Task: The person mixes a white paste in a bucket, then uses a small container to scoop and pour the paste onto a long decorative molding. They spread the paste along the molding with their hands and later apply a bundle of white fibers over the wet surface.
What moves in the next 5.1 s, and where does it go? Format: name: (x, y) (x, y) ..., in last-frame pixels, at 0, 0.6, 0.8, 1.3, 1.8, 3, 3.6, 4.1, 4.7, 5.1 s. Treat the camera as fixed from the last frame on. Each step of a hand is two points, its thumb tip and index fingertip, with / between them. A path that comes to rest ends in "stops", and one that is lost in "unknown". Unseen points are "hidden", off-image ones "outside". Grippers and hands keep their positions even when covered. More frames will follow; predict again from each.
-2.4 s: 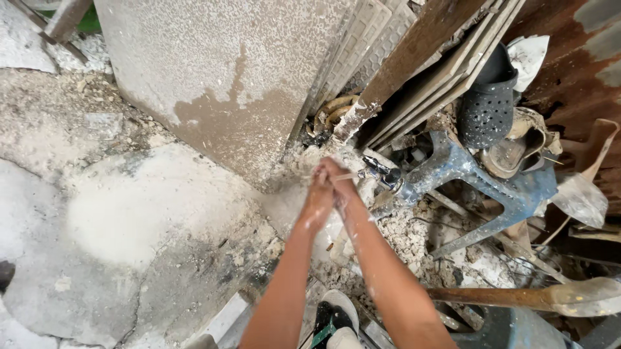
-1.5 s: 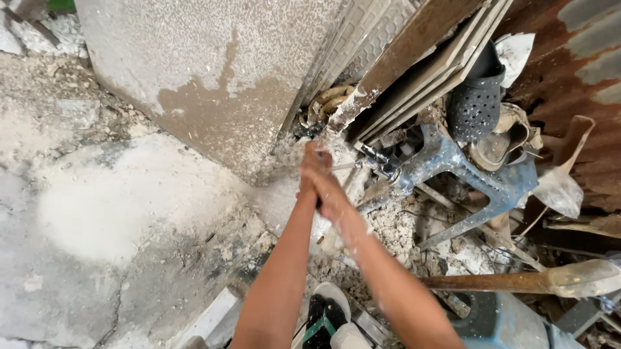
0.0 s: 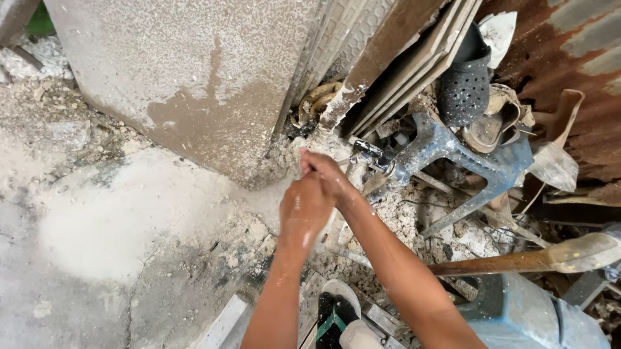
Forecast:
left hand: (327, 181)/(323, 188) (382, 160)/(365, 160) (401, 193)/(376, 199) outside/(265, 325) unknown
right hand: (302, 150)/(306, 166) (365, 218)/(353, 219) (378, 230)/(362, 228) (380, 192)/(390, 232) outside unknown

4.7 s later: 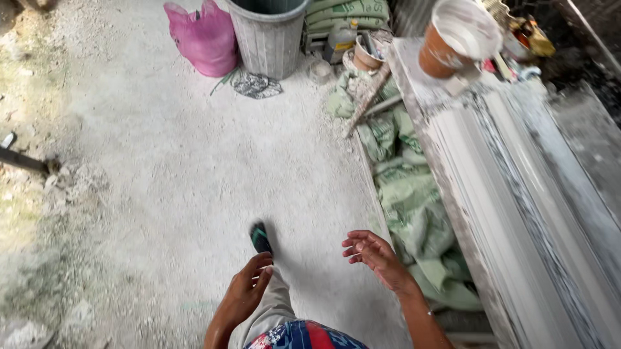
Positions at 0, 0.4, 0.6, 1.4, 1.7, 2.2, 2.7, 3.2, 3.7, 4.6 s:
bundle of white fibers: hidden hidden (268, 34) (268, 34) (268, 34) (271, 37) outside outside outside outside
left hand: (270, 265)/(268, 254) (250, 126)/(247, 125) (259, 94)/(255, 93) (273, 49)/(262, 51) (278, 84)/(262, 73) (265, 80)/(270, 77) (268, 35)/(274, 24) outside outside outside
right hand: (358, 243)/(349, 233) (342, 164)/(347, 167) (335, 127)/(339, 127) (301, 47)/(302, 45) (310, 69)/(308, 66) (302, 63)/(300, 59) (277, 7)/(275, 1) outside outside outside

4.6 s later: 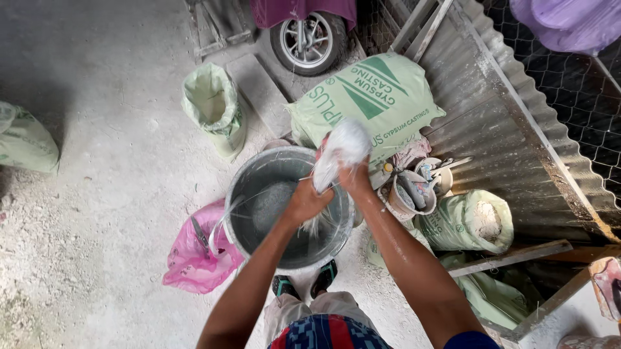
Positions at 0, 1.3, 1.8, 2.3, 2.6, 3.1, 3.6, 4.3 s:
bundle of white fibers: (340, 153) outside outside outside outside outside outside outside
left hand: (329, 190)/(330, 175) outside outside outside outside outside outside outside
right hand: (333, 146)/(339, 128) outside outside outside outside outside outside outside

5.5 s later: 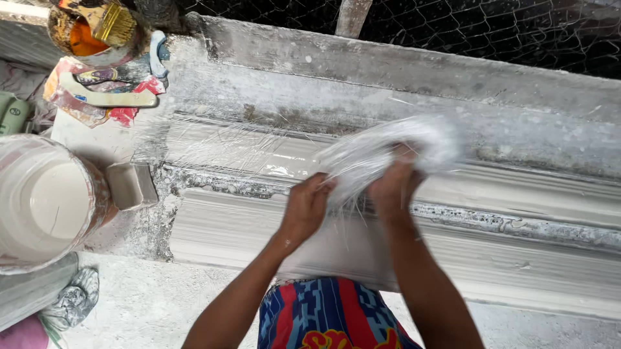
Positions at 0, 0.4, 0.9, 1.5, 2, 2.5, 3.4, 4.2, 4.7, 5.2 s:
bundle of white fibers: (390, 150) (453, 150) (526, 134) (564, 133) (583, 119) (535, 146) outside (510, 175) outside outside
left hand: (324, 186)/(327, 181) (293, 159)/(284, 146) (290, 169)/(281, 155) (309, 170)/(310, 161) (359, 172)/(357, 170) (426, 196)/(431, 195) (419, 180)/(413, 182) (442, 206)/(442, 192) (444, 178)/(429, 160) (415, 194)/(393, 179)
right hand: (396, 148)/(417, 139) (469, 145)/(481, 138) (548, 137)/(540, 149) (580, 128)/(577, 129) (608, 130)/(604, 146) (564, 152)/(551, 144) outside (561, 190)/(539, 173) outside outside

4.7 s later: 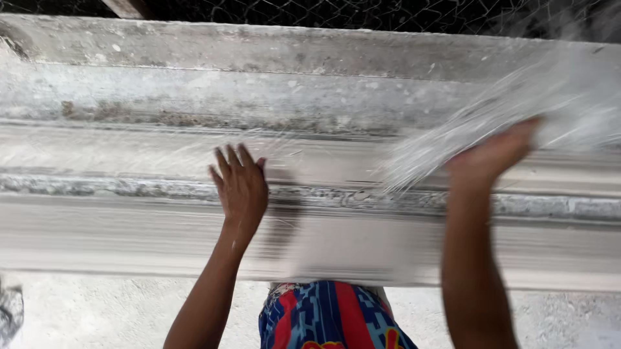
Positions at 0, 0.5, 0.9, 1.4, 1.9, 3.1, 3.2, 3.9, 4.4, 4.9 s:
bundle of white fibers: (505, 116) (555, 88) (535, 107) (511, 128) (527, 140) (599, 132) outside outside outside outside
left hand: (268, 155)/(251, 138) (266, 176)/(238, 164) (358, 176)/(360, 177) (388, 184)/(392, 185) (417, 203)/(418, 200) (507, 197)/(501, 192) (481, 187)/(473, 189) (448, 170)/(437, 153) (458, 171)/(439, 154) (478, 170)/(471, 172)
right hand: (542, 125)/(531, 118) (599, 104)/(574, 91) (573, 116)/(547, 104) (539, 141)/(519, 131) (533, 152)/(533, 146) (618, 130)/(593, 115) outside outside outside outside

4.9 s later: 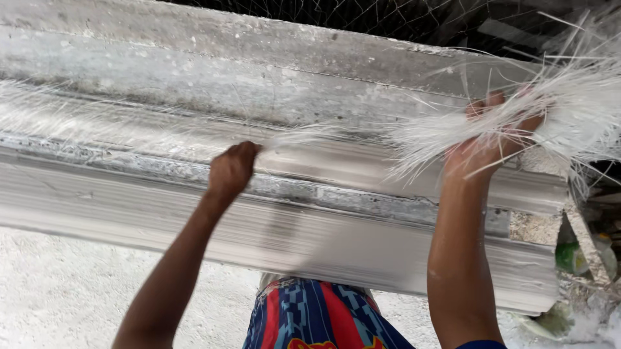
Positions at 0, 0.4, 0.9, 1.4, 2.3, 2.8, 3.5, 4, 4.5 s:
bundle of white fibers: (509, 116) (433, 130) (461, 144) (575, 160) (592, 155) (593, 167) outside outside (585, 159)
left hand: (251, 149)/(252, 152) (345, 194)/(345, 196) (341, 185)/(338, 168) (303, 169)/(281, 145) (381, 193)/(387, 190) (458, 216)/(460, 213) (451, 196)/(450, 201) (376, 172)/(371, 171) (480, 210)/(479, 189)
right hand: (542, 108)/(520, 90) (440, 138)/(421, 123) (454, 162)/(438, 138) (598, 157)/(581, 135) (591, 158)/(586, 133) (590, 162)/(572, 143) outside/(618, 139) outside (586, 160)/(543, 149)

